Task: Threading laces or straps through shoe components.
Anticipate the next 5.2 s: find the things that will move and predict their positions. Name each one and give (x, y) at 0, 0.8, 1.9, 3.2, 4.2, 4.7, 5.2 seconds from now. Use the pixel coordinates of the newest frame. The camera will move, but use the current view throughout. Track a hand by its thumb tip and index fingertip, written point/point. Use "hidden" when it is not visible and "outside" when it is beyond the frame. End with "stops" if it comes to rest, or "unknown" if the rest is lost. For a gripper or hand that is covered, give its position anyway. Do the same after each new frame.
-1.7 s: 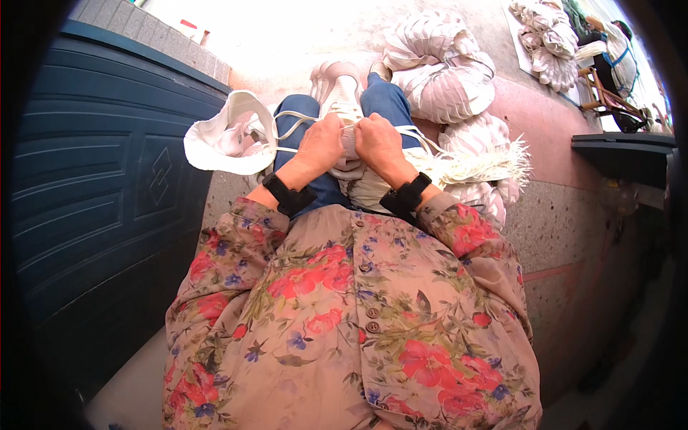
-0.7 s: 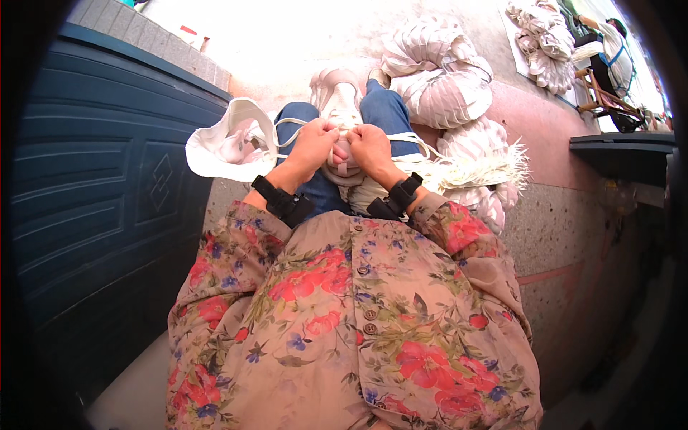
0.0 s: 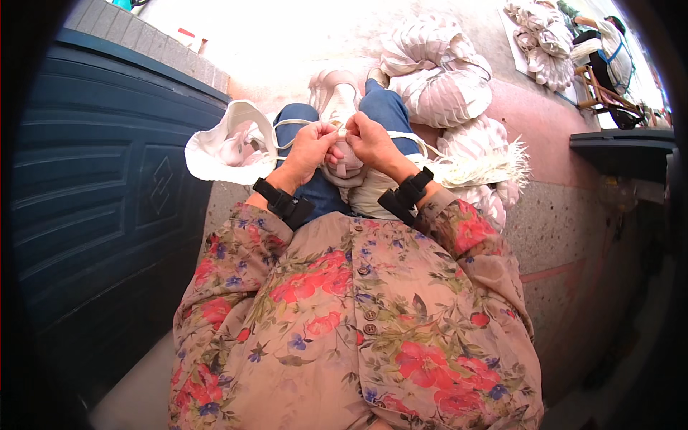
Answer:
flat cream shoelace: (342, 129) (341, 130) (343, 133) (357, 132) (344, 135) stops
left hand: (337, 131)/(339, 134) (334, 131)/(336, 131) (335, 139)/(331, 137) (351, 129)/(346, 129) (179, 141)/(182, 143) (329, 125)/(323, 124) (325, 133)/(318, 133)
right hand: (350, 134)/(352, 128) (351, 134)/(352, 127) (356, 132)/(354, 131) (368, 146)/(373, 149) (499, 170)/(496, 175) (503, 152)/(500, 148) (529, 179)/(529, 190)

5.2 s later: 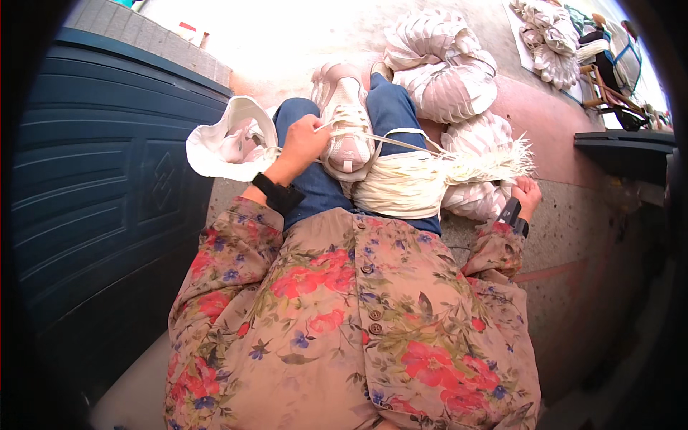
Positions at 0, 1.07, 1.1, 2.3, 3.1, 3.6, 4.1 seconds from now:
flat cream shoelace: (348, 129) (347, 131) (347, 131) (349, 129) (349, 128) (383, 122) (357, 118)
left hand: (326, 127)/(320, 128) (319, 139)/(317, 137) (320, 141)/(318, 138) (323, 133)/(320, 137) (331, 143)/(327, 139) (378, 118)/(386, 100) (351, 72)/(349, 75)
right hand: (534, 177)/(533, 188) (399, 144)/(396, 140) (382, 151)/(380, 146) (375, 134)/(376, 130) (375, 140)/(377, 134) (374, 140)/(377, 136) (369, 139)/(371, 137)

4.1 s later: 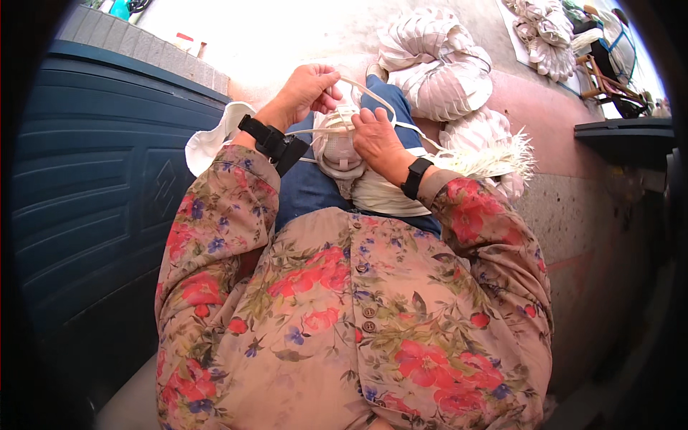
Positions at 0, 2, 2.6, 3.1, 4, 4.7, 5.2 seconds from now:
flat cream shoelace: (349, 118) (330, 127) (363, 117) (363, 122) (341, 132) stops
left hand: (340, 74)/(339, 77) (300, 119)/(299, 119) (373, 137)/(378, 123) (351, 117)/(357, 128) (297, 128)/(299, 137) (310, 145)/(308, 147) (316, 142)/(311, 142)
right hand: (362, 139)/(365, 136) (339, 140)/(342, 149) (437, 52)/(403, 65) (485, 40)/(468, 57) (376, 142)/(373, 141) (368, 139)/(373, 137) (366, 141)/(374, 143)

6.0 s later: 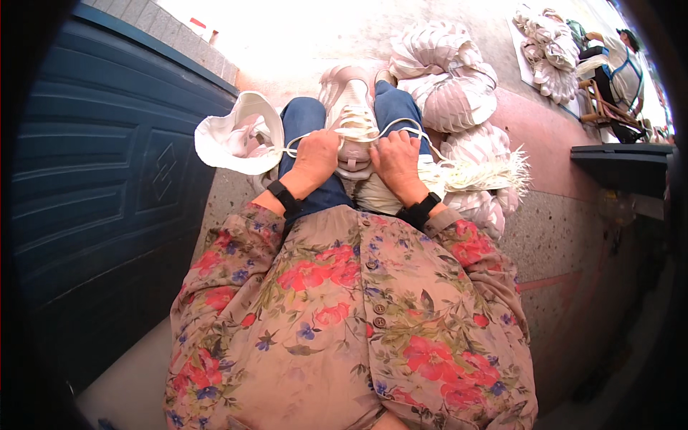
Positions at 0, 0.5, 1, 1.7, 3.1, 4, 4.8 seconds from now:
white and pink shoe upper: (355, 135) (353, 126) (355, 130) (351, 131) (249, 151) hidden hidden
flat cream shoelace: (355, 131) (353, 115) (357, 109) (351, 121) hidden hidden hidden
white and pink shoe upper: hidden hidden hidden hidden (356, 120) (355, 139) (350, 139)
left hand: (337, 144)/(333, 143) (331, 134)/(331, 131) (352, 109)/(349, 109) (211, 153)/(203, 151) (273, 151)/(274, 136) (341, 186)/(350, 175) (345, 156)/(351, 140)
right hand: (372, 150)/(382, 148) (378, 134)/(376, 129) (366, 101)/(369, 105) (461, 111)/(459, 109) (380, 124)/(377, 131) (540, 132)/(535, 130) (372, 156)/(384, 150)

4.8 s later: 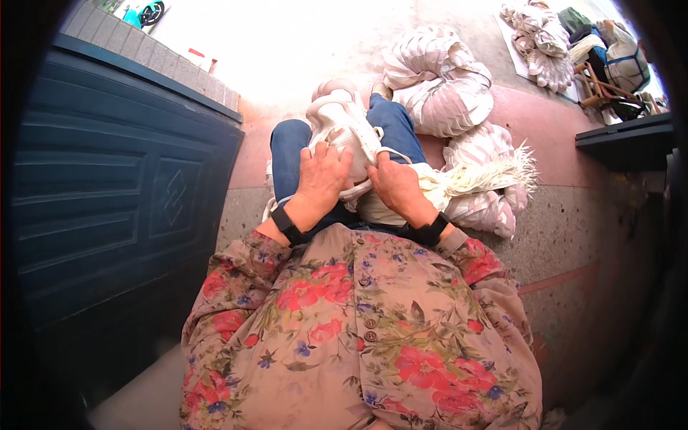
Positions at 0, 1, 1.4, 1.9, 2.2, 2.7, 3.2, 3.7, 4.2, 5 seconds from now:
flat cream shoelace: hidden hidden hidden (402, 107) (366, 134) (378, 164) (377, 172) (459, 123) (357, 126) (352, 126)
left hand: (343, 170)/(347, 154) (326, 156)/(316, 156) (332, 166)/(322, 154) (333, 181)/(336, 170) (337, 162)/(336, 152) (352, 164)/(350, 174) (365, 182)/(358, 183) (345, 133)/(344, 131) (348, 129)/(343, 128) (348, 128)/(343, 128)
right hand: (369, 168)/(382, 161) (367, 169)/(370, 163) (375, 159)/(376, 159) (401, 99)/(383, 102) (365, 129)/(359, 142) (351, 191)/(342, 195) (408, 117)/(398, 118) (581, 58)/(571, 42) (366, 131)/(366, 128) (356, 123)/(356, 126)

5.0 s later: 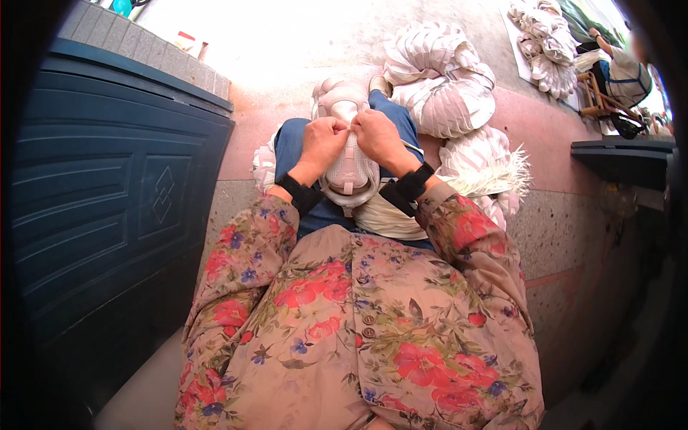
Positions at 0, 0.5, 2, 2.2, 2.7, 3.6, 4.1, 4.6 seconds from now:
left hand: (348, 130)/(342, 129) (343, 131)/(339, 127) (111, 158)/(112, 160) (270, 123)/(272, 114) (354, 131)/(357, 134) (330, 130)/(332, 120) (356, 139)/(347, 136) (355, 141)/(353, 141)
right hand: (357, 125)/(356, 128) (354, 128)/(348, 120) (585, 156)/(578, 145) (405, 146)/(407, 143) (374, 133)/(373, 131) (363, 132)/(368, 131) (369, 143)/(371, 139) (369, 142)/(364, 135)

